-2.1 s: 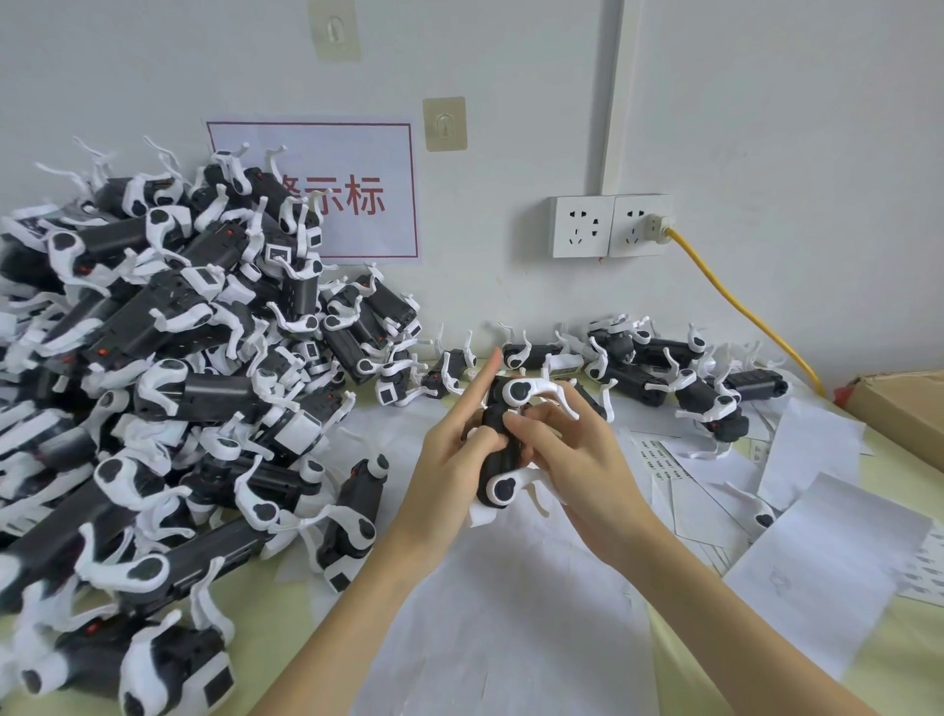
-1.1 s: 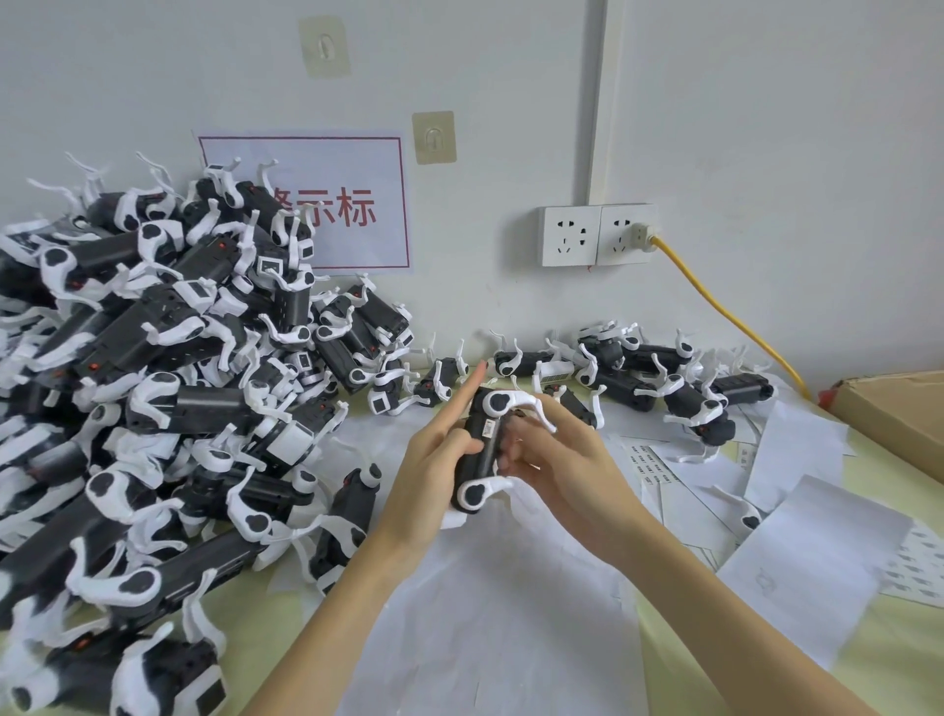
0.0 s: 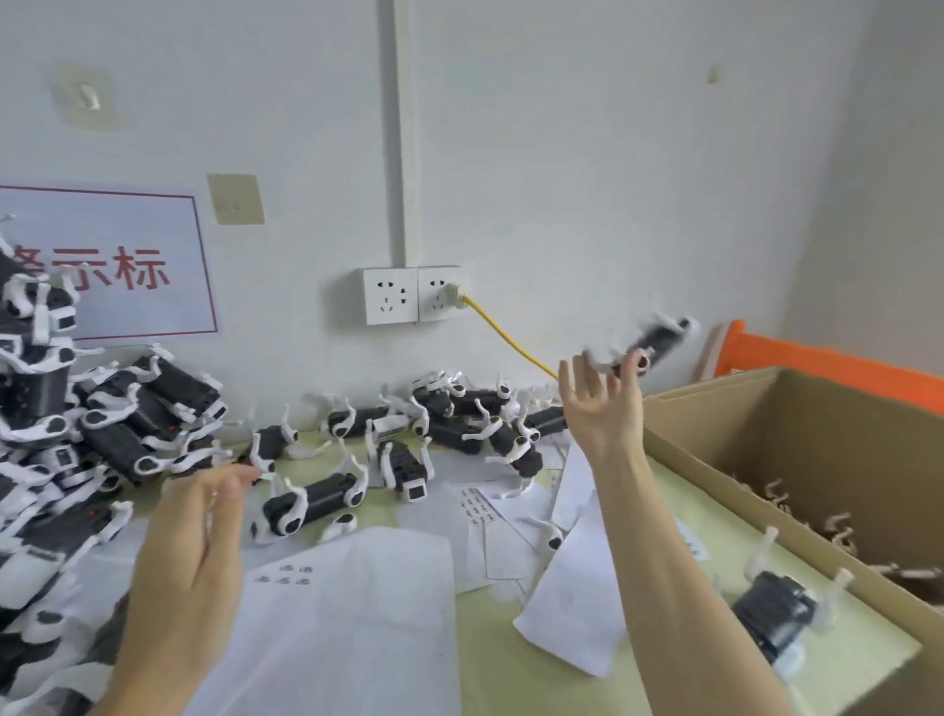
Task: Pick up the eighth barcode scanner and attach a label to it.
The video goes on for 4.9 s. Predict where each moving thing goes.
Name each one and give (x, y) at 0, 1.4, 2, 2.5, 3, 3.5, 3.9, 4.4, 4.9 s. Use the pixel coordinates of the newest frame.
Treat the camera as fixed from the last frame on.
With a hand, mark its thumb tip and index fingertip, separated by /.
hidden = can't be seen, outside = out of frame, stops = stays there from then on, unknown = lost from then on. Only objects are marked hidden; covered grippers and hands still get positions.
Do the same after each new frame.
black and white robot-dog-shaped device: (313, 502) (277, 492) (265, 503) (316, 507) (263, 487) (311, 488) (268, 487) (202, 573) (221, 526)
left hand: (217, 481)/(256, 467) (292, 509)/(238, 454) (233, 467)/(218, 477) (322, 556)/(287, 477) (243, 481)/(251, 486) (276, 482)/(273, 511) (181, 464)/(254, 478) outside/(149, 537) (201, 463)/(207, 497)
right hand: (624, 347)/(598, 353) (315, 498)/(293, 464) (316, 459)/(318, 479) (352, 455)/(362, 519) (326, 467)/(307, 489) (359, 491)/(319, 501) (336, 469)/(327, 459) (270, 605)/(249, 522) (294, 496)/(283, 525)

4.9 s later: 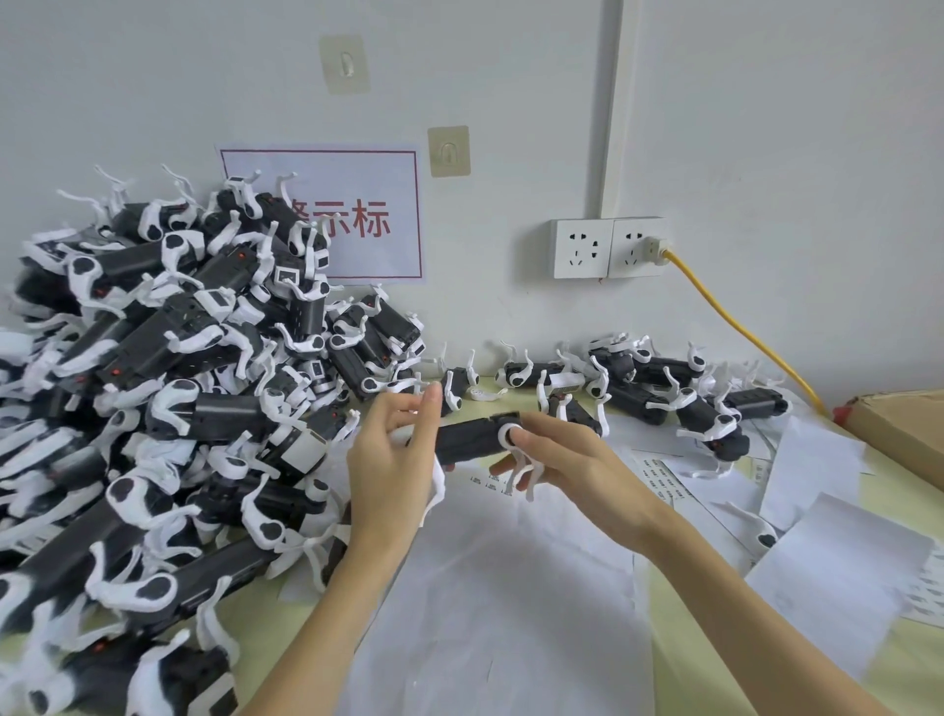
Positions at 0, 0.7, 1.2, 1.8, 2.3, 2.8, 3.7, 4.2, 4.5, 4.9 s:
black and white robot-dog-shaped device: (466, 440) (489, 427) (498, 443) (450, 417) (418, 406) (449, 428) (443, 436) stops
left hand: (436, 385)/(434, 416) (504, 453)/(450, 378) (460, 407)/(493, 401) (438, 394)/(421, 401) (447, 418)/(447, 406) (474, 467)/(485, 469) (465, 458)/(467, 472) stops
right hand: (506, 429)/(502, 452) (532, 443)/(522, 390) (536, 451)/(507, 413) (536, 445)/(513, 434) (503, 487)/(498, 475) (512, 473)/(501, 474) (522, 469)/(499, 466) (542, 468)/(499, 471) (523, 471)/(503, 461) (514, 474)/(507, 472)

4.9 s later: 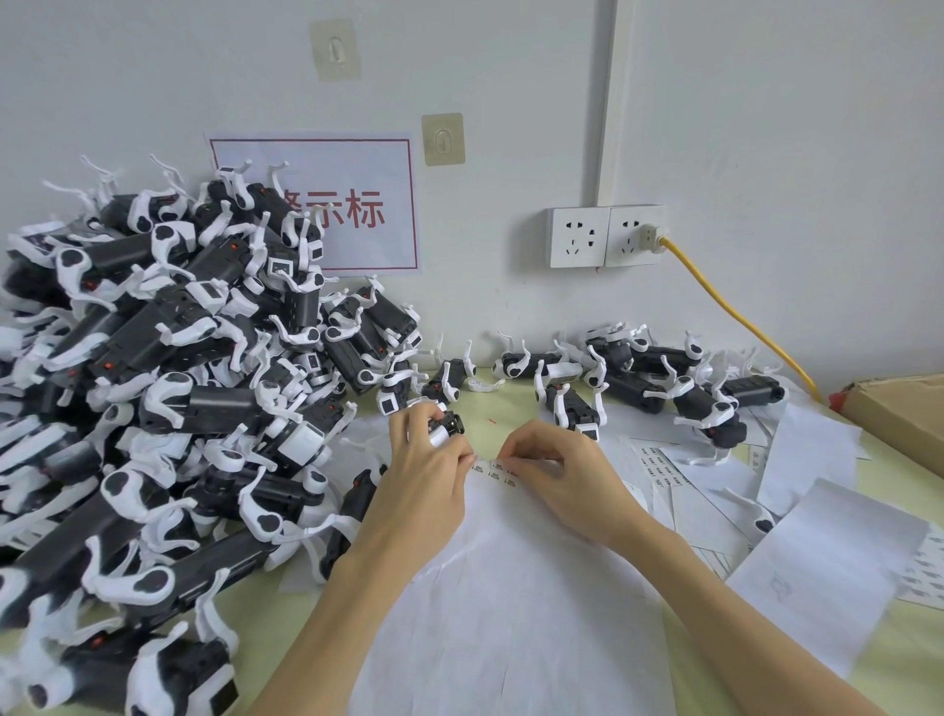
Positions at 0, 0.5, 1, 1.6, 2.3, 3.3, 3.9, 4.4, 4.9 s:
black and white robot-dog-shaped device: (441, 427) (441, 427) (424, 387) (489, 421) (490, 419) (485, 422) (484, 424) stops
small label sticker: hidden hidden (521, 409) (499, 416) (500, 407) (502, 423) hidden hidden (496, 420)
left hand: (464, 449)/(463, 464) (466, 449)/(463, 464) (419, 398)/(421, 371) (502, 419)/(478, 356) (489, 417)/(483, 352) (492, 425)/(496, 369) (490, 426)/(497, 370) stops
right hand: (512, 463)/(505, 461) (505, 472)/(498, 467) (526, 409)/(517, 411) (506, 412)/(495, 415) (508, 407)/(519, 386) (507, 410)/(527, 393) (504, 412)/(525, 396) (503, 414)/(522, 399) (500, 420)/(522, 399)

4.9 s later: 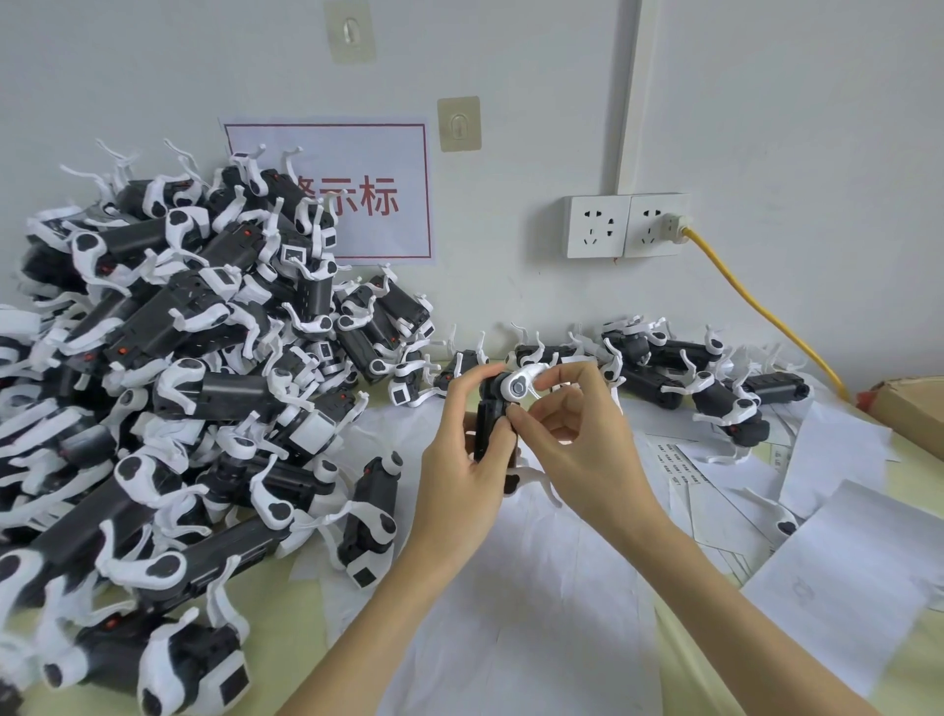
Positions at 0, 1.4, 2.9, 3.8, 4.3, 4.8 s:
right hand: (514, 413)/(537, 392) (518, 408)/(516, 420) (519, 404)/(520, 420) (512, 402)/(538, 414) (506, 412)/(507, 424) (521, 418)/(520, 418)

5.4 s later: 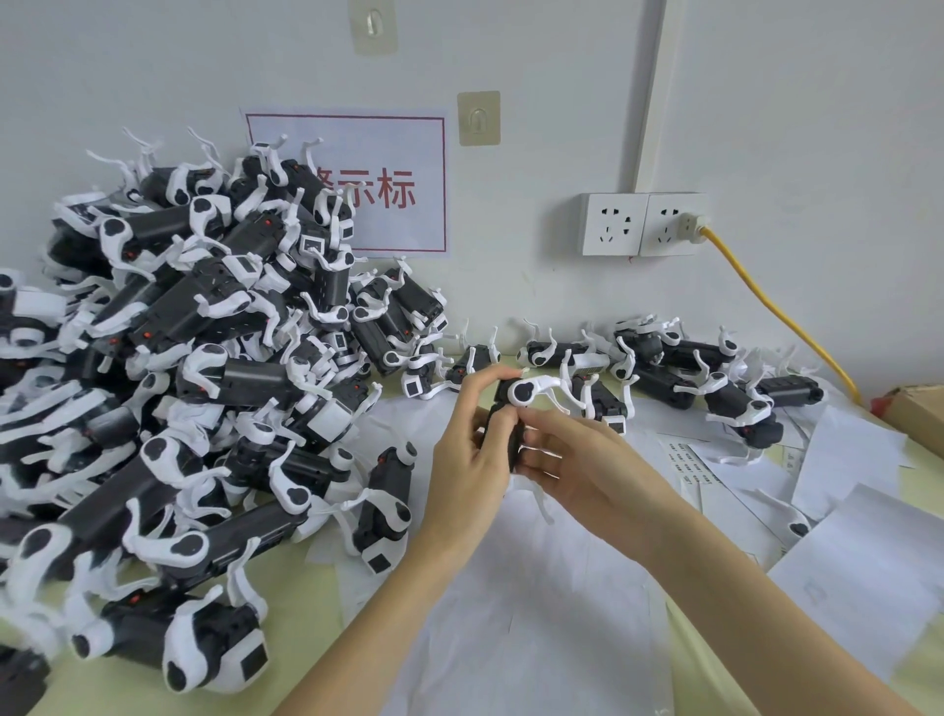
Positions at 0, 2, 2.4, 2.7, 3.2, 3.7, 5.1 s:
black and white robot-dog-shaped device: (472, 363) (472, 363) (472, 363) (472, 363) (504, 346) (535, 393) (543, 399)
left hand: (507, 408)/(524, 374) (497, 426)/(507, 413) (472, 473)/(477, 453) (440, 465)/(441, 427) (456, 444)/(446, 430) (557, 449)/(504, 377) (532, 409)/(503, 383)

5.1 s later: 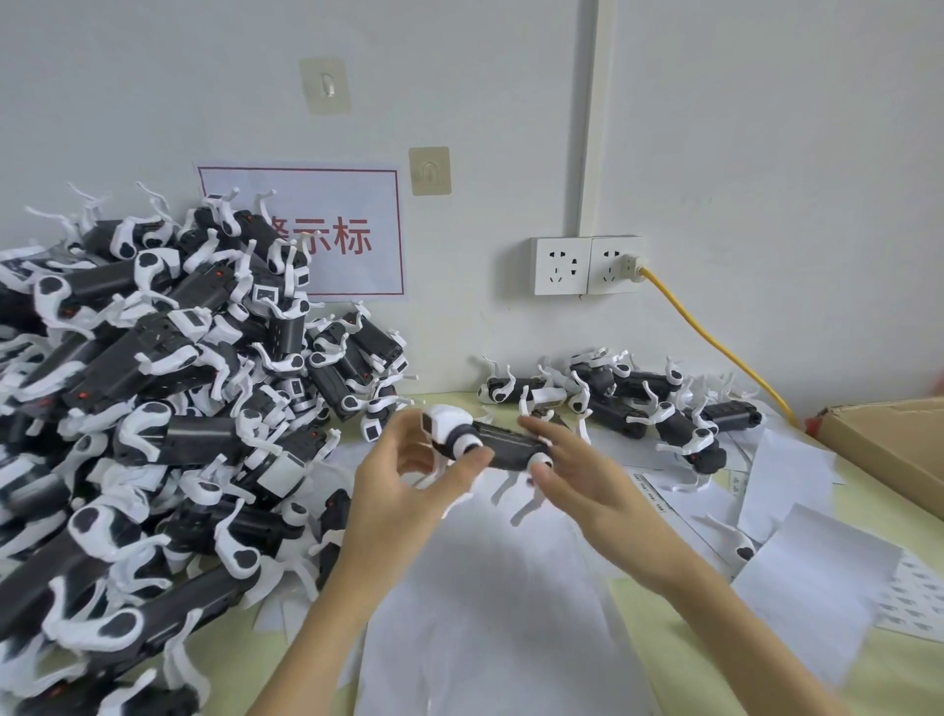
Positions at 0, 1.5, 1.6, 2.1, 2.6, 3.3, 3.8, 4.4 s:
black and white robot-dog-shaped device: (491, 444) (513, 485) (501, 478) (480, 481) (489, 468) (386, 423) (395, 434) (403, 447)
left hand: (482, 454)/(455, 428) (485, 459)/(485, 438) (458, 449)/(466, 419) (528, 492)/(476, 447) (484, 456)/(470, 415) (396, 426)/(412, 426) (435, 450)/(435, 440) (438, 462)/(437, 475)
right hand: (532, 464)/(516, 420) (564, 439)/(510, 479) (546, 450)/(509, 452) (503, 509)/(487, 437) (500, 493)/(501, 438) (465, 481)/(452, 441) (487, 480)/(487, 478) (477, 486)/(469, 470)

